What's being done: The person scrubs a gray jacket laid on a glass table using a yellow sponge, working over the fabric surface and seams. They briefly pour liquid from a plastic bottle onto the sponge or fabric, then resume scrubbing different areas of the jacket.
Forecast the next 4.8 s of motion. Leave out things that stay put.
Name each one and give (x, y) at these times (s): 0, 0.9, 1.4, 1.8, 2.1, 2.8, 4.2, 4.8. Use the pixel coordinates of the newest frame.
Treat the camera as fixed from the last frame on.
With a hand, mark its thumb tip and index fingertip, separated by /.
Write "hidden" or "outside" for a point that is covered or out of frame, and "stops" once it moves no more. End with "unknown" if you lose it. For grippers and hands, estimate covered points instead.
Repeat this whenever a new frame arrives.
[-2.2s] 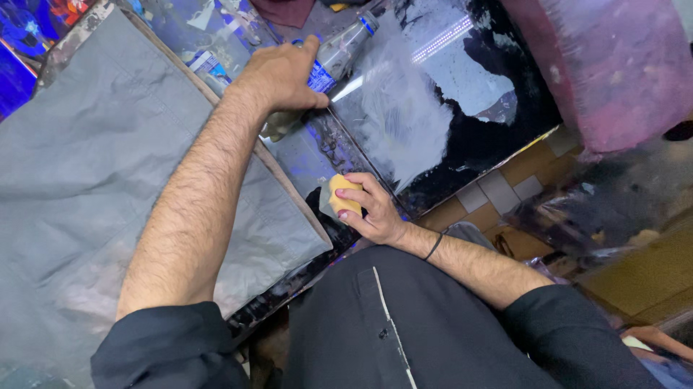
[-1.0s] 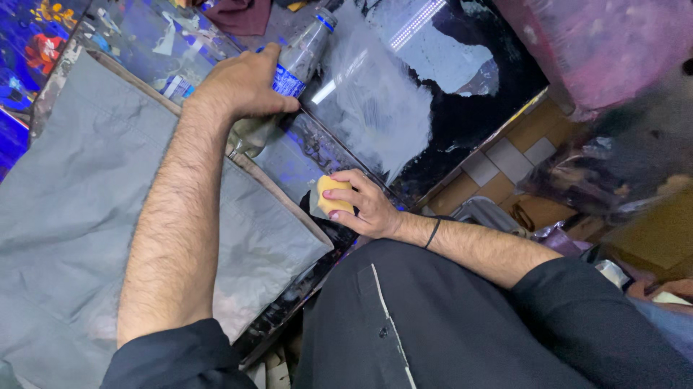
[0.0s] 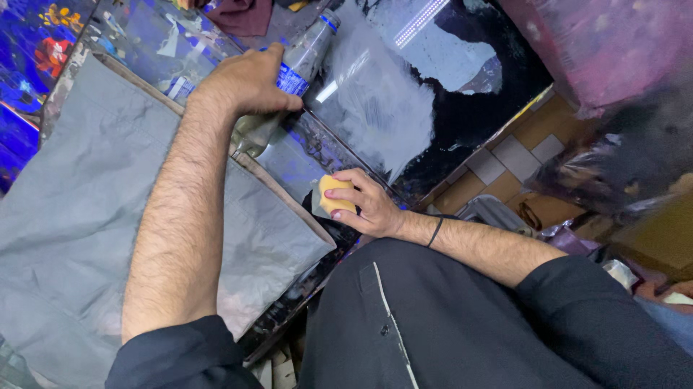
yellow sponge: (335, 197) (335, 197) (334, 196) (335, 196) (335, 196) (336, 196) (405, 56) (392, 70)
clear plastic bottle with blue label: (288, 80) (289, 81) (290, 81) (290, 81) (290, 81) (290, 82) (285, 86) (248, 58)
left hand: (294, 110)/(275, 53) (295, 110)/(276, 51) (296, 110)/(277, 54) (297, 110)/(277, 53) (297, 110)/(277, 54) (297, 110)/(278, 51) (292, 115)/(276, 50) (266, 87)/(244, 35)
right hand: (334, 215)/(328, 193) (334, 214)/(328, 193) (335, 215)/(328, 193) (334, 215)/(328, 193) (334, 214)/(328, 193) (335, 214)/(328, 193) (419, 54)/(414, 35) (407, 43)/(390, 46)

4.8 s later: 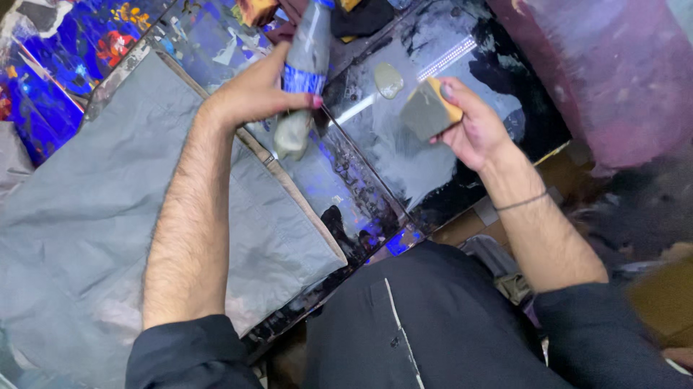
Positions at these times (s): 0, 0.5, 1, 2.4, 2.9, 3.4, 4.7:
yellow sponge: (431, 108) (436, 109) (409, 114) hidden (252, 362) (237, 309) (231, 338)
clear plastic bottle with blue label: (304, 78) (310, 58) (315, 39) hidden hidden hidden hidden
right hand: (449, 87)/(432, 87) (427, 120)/(434, 99) (398, 127)/(400, 110) (369, 220)/(365, 200) (254, 368)/(260, 347) (228, 322)/(221, 320) (232, 338)/(220, 336)

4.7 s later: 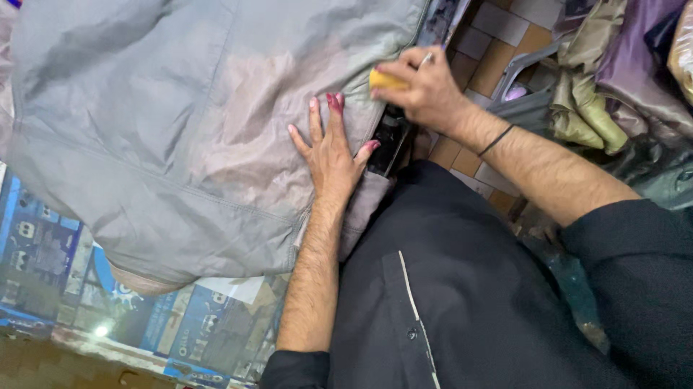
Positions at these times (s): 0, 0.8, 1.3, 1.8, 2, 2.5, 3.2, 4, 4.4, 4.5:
yellow sponge: (389, 80) (396, 75) (397, 67) (377, 107) (380, 103) outside (363, 157) (368, 162) (366, 151) (362, 157)
left hand: (376, 147)/(332, 95) (377, 153)/(347, 115) (366, 187)/(347, 160) (369, 189)/(354, 168) (376, 182)/(351, 169) (362, 173)/(355, 164) (364, 194)/(358, 186) (365, 200)/(354, 198) stops
right hand: (388, 85)/(374, 86) (399, 88)/(389, 88) (397, 87)/(389, 80) (382, 125)/(366, 123) (382, 117)/(373, 105) outside (371, 164)/(353, 162) (376, 171)/(357, 175) (375, 168)/(356, 170) (372, 166)/(352, 170)

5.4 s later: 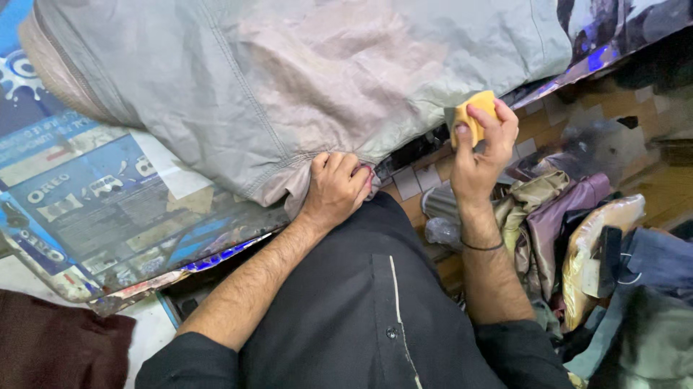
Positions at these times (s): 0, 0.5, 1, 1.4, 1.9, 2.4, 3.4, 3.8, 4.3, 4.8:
yellow sponge: (471, 116) (478, 113) (447, 117) (422, 118) (388, 128) (376, 150) outside outside outside outside
left hand: (370, 181)/(365, 172) (370, 183)/(363, 177) (370, 182)/(364, 176) (370, 181)/(363, 177) (367, 185)/(365, 171) (359, 196)/(364, 176) (348, 175)/(338, 160) (356, 172)/(333, 152) (358, 169)/(332, 150) (356, 129)/(356, 105)
right hand: (458, 124)/(466, 110) (448, 128)/(443, 118) (445, 132)/(434, 121) (419, 135)/(407, 124) (405, 131)/(390, 124) (392, 155)/(376, 145) (636, 1)/outside outside outside outside

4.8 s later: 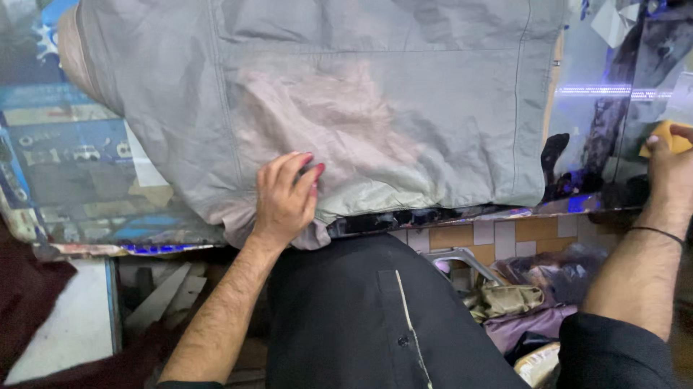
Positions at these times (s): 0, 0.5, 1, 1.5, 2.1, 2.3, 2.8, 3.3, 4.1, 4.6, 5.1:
yellow sponge: (667, 140) (377, 174) (378, 152) (376, 158) (395, 127) (365, 118) (413, 162) (362, 125) (386, 71) (397, 69) (403, 101)
left hand: (313, 187)/(318, 168) (328, 165)/(346, 146) (325, 166)/(342, 146) (302, 177)/(319, 141) (302, 177)/(319, 142) (301, 178)/(320, 141) (302, 176)/(320, 141) (305, 153)/(316, 125) (307, 153)/(316, 124) (306, 152)/(316, 123) (305, 159)/(314, 116)
right hand: (649, 131)/(675, 119) (382, 182)/(385, 166) (387, 160)/(391, 148) (382, 165)/(387, 152) (378, 139)/(378, 131) (367, 126)/(365, 118) (409, 173)/(409, 165) (361, 132)/(361, 123) (366, 90)/(364, 82) (375, 90)/(375, 78) (380, 117)/(376, 105)

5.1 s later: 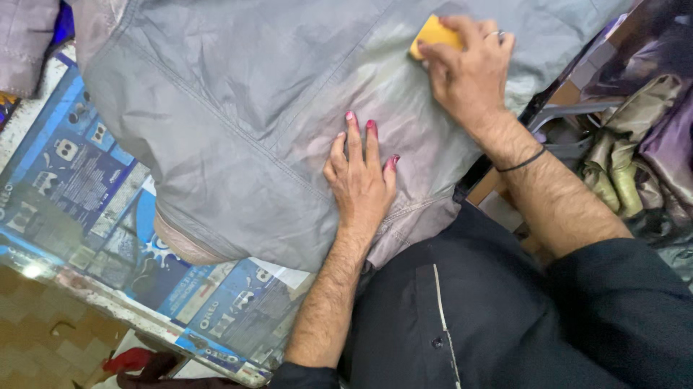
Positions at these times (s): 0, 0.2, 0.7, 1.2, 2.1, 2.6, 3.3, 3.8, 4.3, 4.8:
yellow sponge: (435, 39) (374, 68) (375, 39) (443, 94) outside outside outside outside outside hidden
left hand: (392, 164)/(371, 125) (393, 164)/(370, 126) (393, 165)/(370, 127) (408, 169)/(373, 129) (407, 167)/(374, 126) (402, 171)/(369, 138) (414, 152)/(368, 135) (414, 151)/(371, 133) (411, 156)/(371, 135) (388, 208)/(340, 189)
right hand: (425, 73)/(414, 66) (381, 79)/(372, 69) (378, 60)/(373, 51) (450, 100)/(445, 93) (456, 30)/(446, 23) (540, 5)/outside outside outside outside outside

